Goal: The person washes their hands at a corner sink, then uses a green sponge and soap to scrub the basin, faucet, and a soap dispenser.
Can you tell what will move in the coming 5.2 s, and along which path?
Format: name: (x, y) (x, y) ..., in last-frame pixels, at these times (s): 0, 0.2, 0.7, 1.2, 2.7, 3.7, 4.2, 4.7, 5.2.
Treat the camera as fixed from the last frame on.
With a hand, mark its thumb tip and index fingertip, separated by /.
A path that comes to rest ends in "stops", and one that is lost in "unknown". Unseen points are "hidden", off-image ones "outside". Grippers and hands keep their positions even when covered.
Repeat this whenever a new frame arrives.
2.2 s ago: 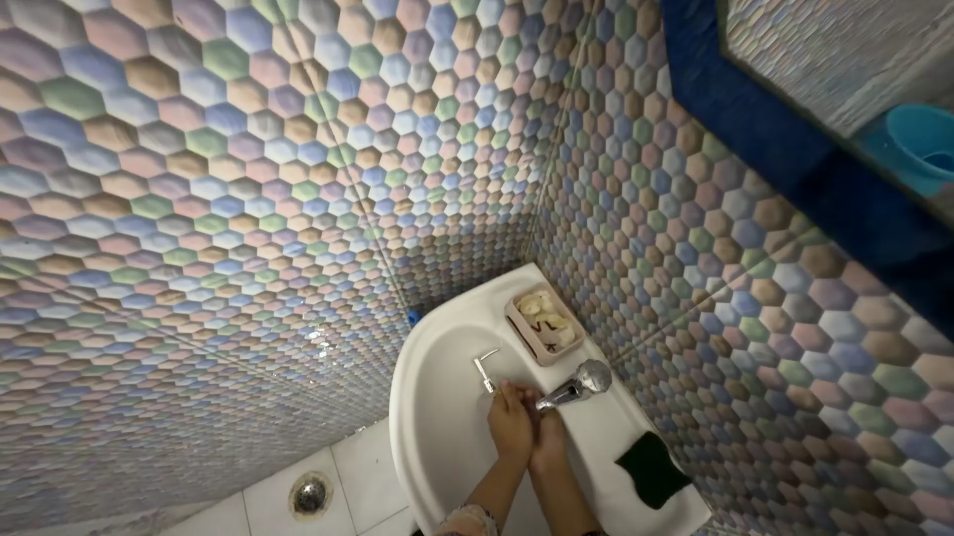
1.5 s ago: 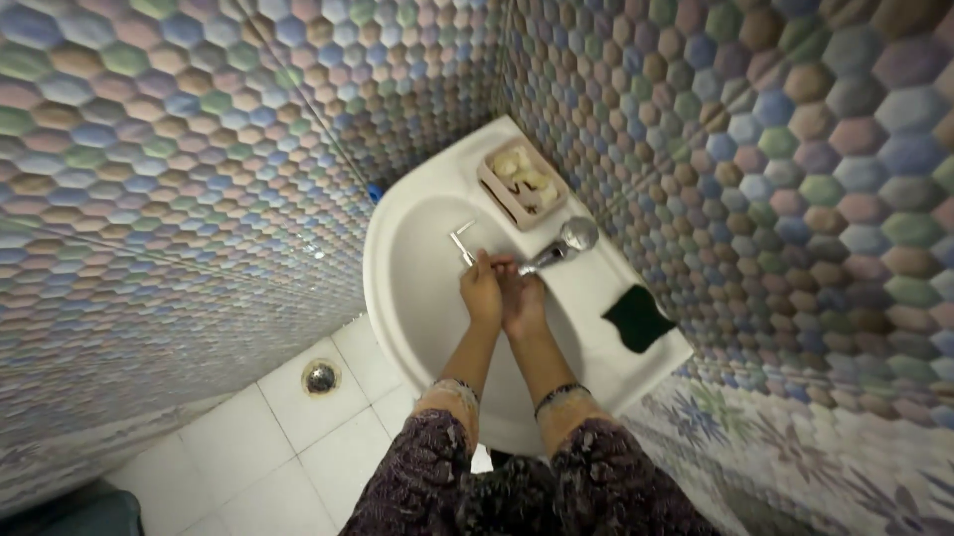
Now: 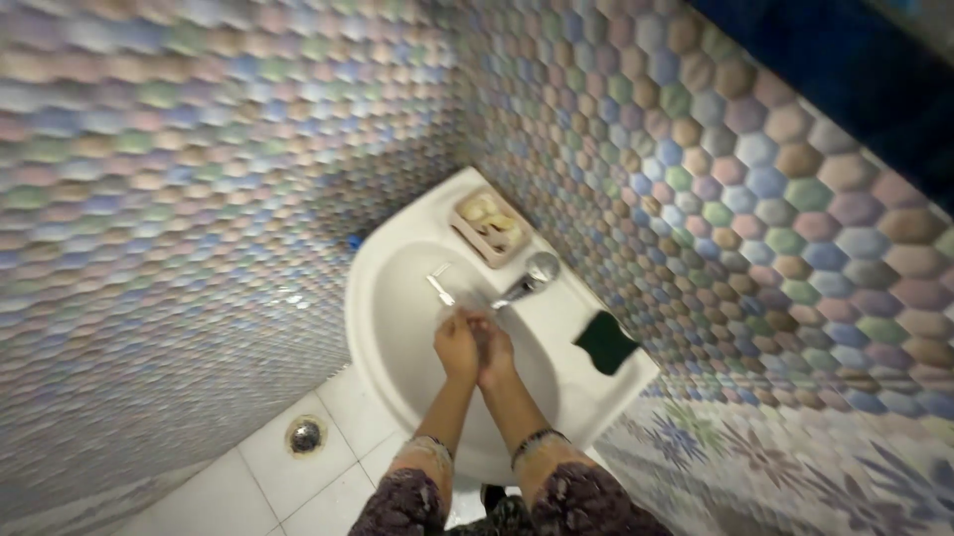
left hand: (458, 308)/(478, 315) (427, 310)/(450, 315) outside outside (470, 316)/(492, 325) (461, 330)/(484, 341) outside/(291, 12) (212, 149)/(239, 185) (339, 255)/(352, 280)
right hand: (484, 320)/(478, 319) (460, 317)/(450, 313) outside outside (498, 332)/(492, 327) (495, 343)/(484, 337) outside (310, 130)/(282, 107) (421, 247)/(413, 279)

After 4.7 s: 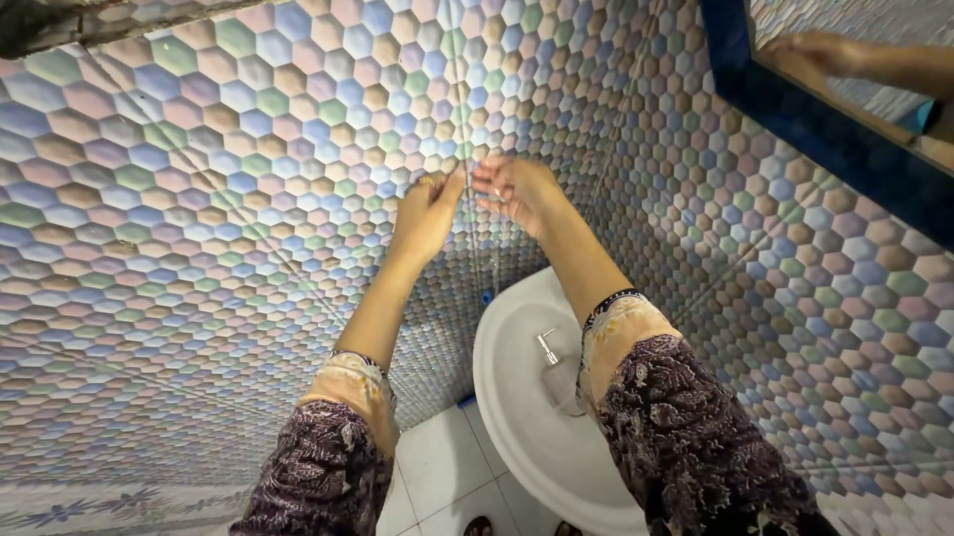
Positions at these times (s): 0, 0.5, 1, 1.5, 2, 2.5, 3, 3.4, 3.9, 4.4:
left hand: (456, 178)/(451, 205) (488, 267)/(487, 292) (556, 363)/(566, 370) (557, 368)/(571, 372) (561, 361)/(577, 365) (556, 366)/(571, 372) (547, 240)/(556, 245) (594, 44)/(602, 57) (529, 92)/(559, 46) (465, 287)/(472, 264)
right hand: (500, 178)/(481, 164) (538, 278)/(528, 303) (585, 388)/(573, 385) (583, 390)/(578, 386) (583, 378)/(573, 372) (576, 383)/(569, 378) (566, 257)/(553, 247) (638, 25)/(617, 16) outside (507, 260)/(500, 266)

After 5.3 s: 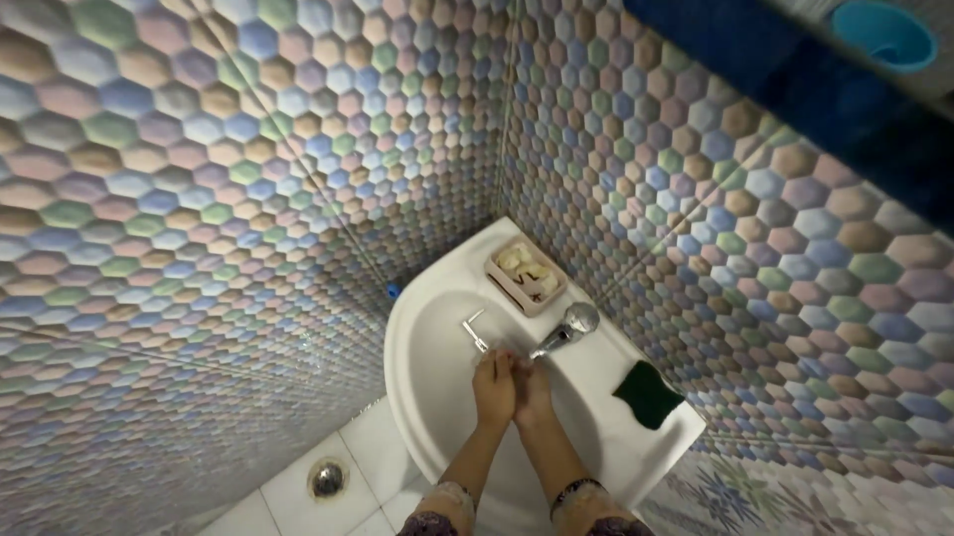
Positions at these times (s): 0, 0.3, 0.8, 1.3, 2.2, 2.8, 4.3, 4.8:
left hand: (500, 353)/(512, 358) (502, 348)/(517, 354) (504, 348)/(521, 354) (487, 353)/(515, 356) (493, 357)/(516, 363) outside/(475, 5) (499, 359)/(516, 365) (499, 357)/(518, 358)
right hand: (523, 361)/(512, 357) (524, 358)/(512, 352) (530, 361)/(516, 351) (536, 364)/(526, 362) (528, 367)/(519, 366) (527, 1)/outside (529, 372)/(516, 361) (528, 365)/(522, 368)

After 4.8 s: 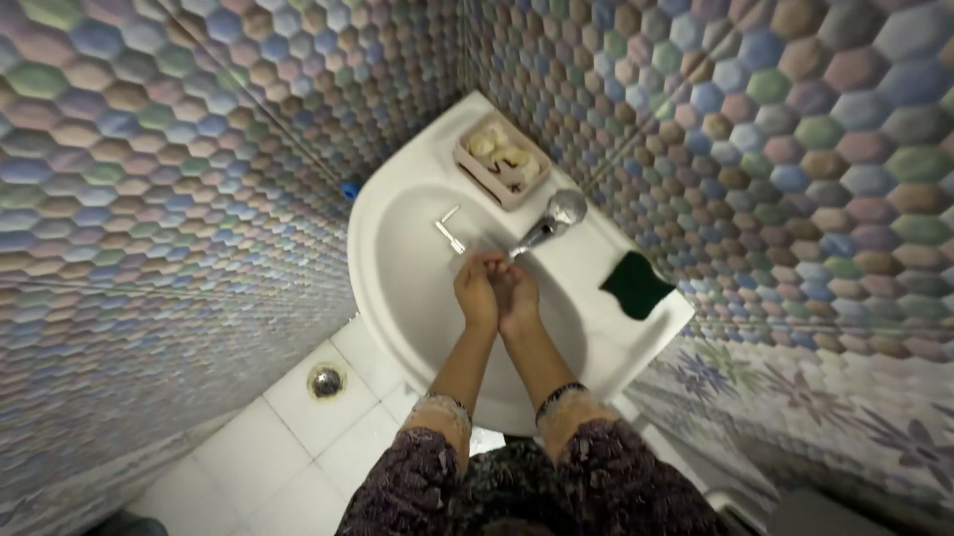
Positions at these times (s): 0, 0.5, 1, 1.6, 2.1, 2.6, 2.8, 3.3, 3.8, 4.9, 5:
pale pink soap dispenser with chrome pump: (473, 255) (473, 255) (473, 255) (473, 255) (473, 255) (487, 272) (490, 267) (482, 261) (487, 263) (501, 291) (501, 289)
dark green scouring sponge: (637, 286) (637, 286) (637, 286) (637, 286) (637, 286) (637, 286) (637, 286) (637, 286) (637, 286) (540, 300) (541, 299)
left hand: (477, 257)/(497, 258) (479, 262)/(500, 264) (374, 145)/(401, 143) (99, 172)/(158, 169) (427, 296)/(419, 272) (484, 305)/(463, 275) (494, 288)/(463, 269) (495, 267)/(449, 261) (503, 281)/(454, 259) (518, 319)/(522, 272) (518, 321)/(521, 271)
right hand: (509, 265)/(503, 268) (510, 266)/(501, 267) (437, 147)/(398, 135) (389, 142)/(375, 134) (489, 292)/(496, 255) (503, 259)/(507, 253) (560, 232)/(555, 198) (544, 214)/(574, 192) (563, 245)/(602, 206) (555, 291)/(545, 281) (556, 288)/(546, 280)

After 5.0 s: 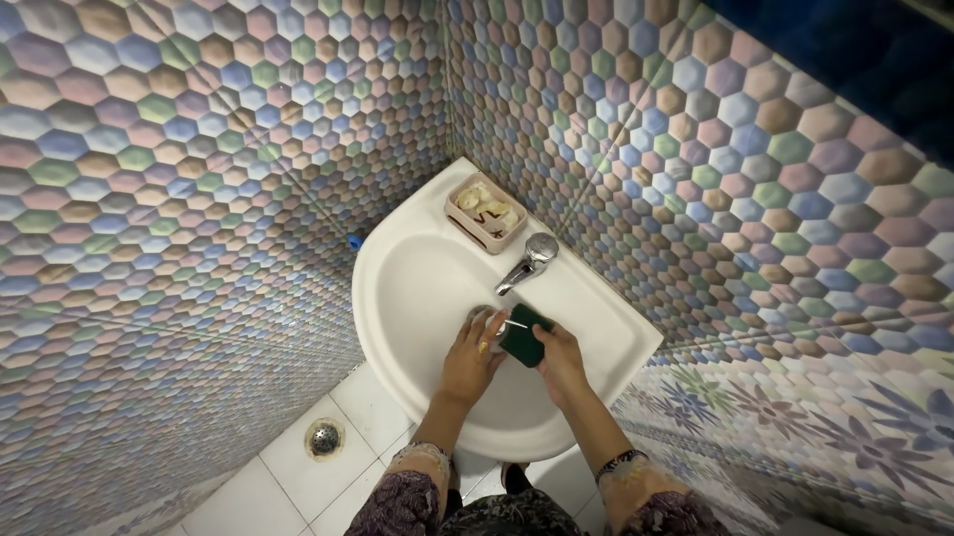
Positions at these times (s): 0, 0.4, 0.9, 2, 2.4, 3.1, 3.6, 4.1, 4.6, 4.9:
pale pink soap dispenser with chrome pump: (487, 328) (487, 328) (488, 326) (456, 334) (436, 326) (434, 331) (434, 313) (440, 311) (442, 332) (435, 317)
dark green scouring sponge: (525, 335) (526, 335) (514, 335) (471, 320) (440, 323) (457, 305) (435, 318) (439, 352) (461, 295) (432, 328)
left hand: (504, 357)/(504, 310) (502, 352)/(499, 307) (498, 355)/(499, 306) (434, 296)/(444, 286) (401, 287)/(441, 277) (389, 285)/(434, 276) (388, 279)/(430, 273) (398, 270)/(432, 268) (404, 286)/(437, 278) (399, 285)/(420, 275)
right hand: (538, 325)/(529, 319) (540, 326)/(531, 321) (533, 328)/(522, 322) (486, 337)/(487, 301) (448, 358)/(445, 310) (452, 348)/(452, 301) (432, 359)/(425, 319) (432, 377)/(428, 329) (464, 296)/(476, 274) (432, 352)/(456, 297)

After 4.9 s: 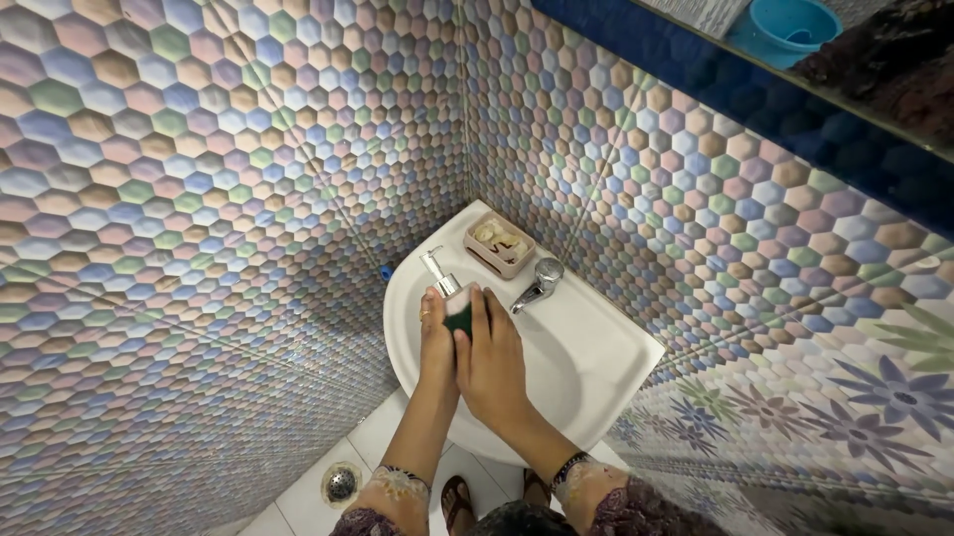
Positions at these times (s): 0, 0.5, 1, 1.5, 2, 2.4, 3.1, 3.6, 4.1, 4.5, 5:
pale pink soap dispenser with chrome pump: (462, 313) (492, 329) (491, 341) (490, 344) (490, 340) (477, 332) (454, 313) (451, 322) (455, 299) (449, 306) (447, 308)
dark green scouring sponge: (461, 319) (523, 302) (523, 301) (518, 308) (525, 308) (507, 305) (449, 334) (474, 300) (457, 304) (466, 286) (454, 309)
left hand: (430, 293)/(446, 289) (513, 347)/(467, 266) (506, 356)/(494, 288) (510, 357)/(493, 294) (506, 357)/(487, 289) (466, 297)/(445, 288) (435, 285)/(445, 282) (437, 282)/(445, 278) (442, 281)/(465, 285) (436, 282)/(456, 286) (431, 285)/(452, 298)
right hand: (461, 337)/(479, 296) (541, 284)/(516, 279) (551, 286)/(519, 277) (546, 293)/(516, 287) (548, 294)/(514, 287) (529, 293)/(504, 283) (453, 354)/(465, 305) (435, 363)/(474, 283) (448, 348)/(461, 284) (465, 291)/(474, 265) (460, 327)/(475, 288)

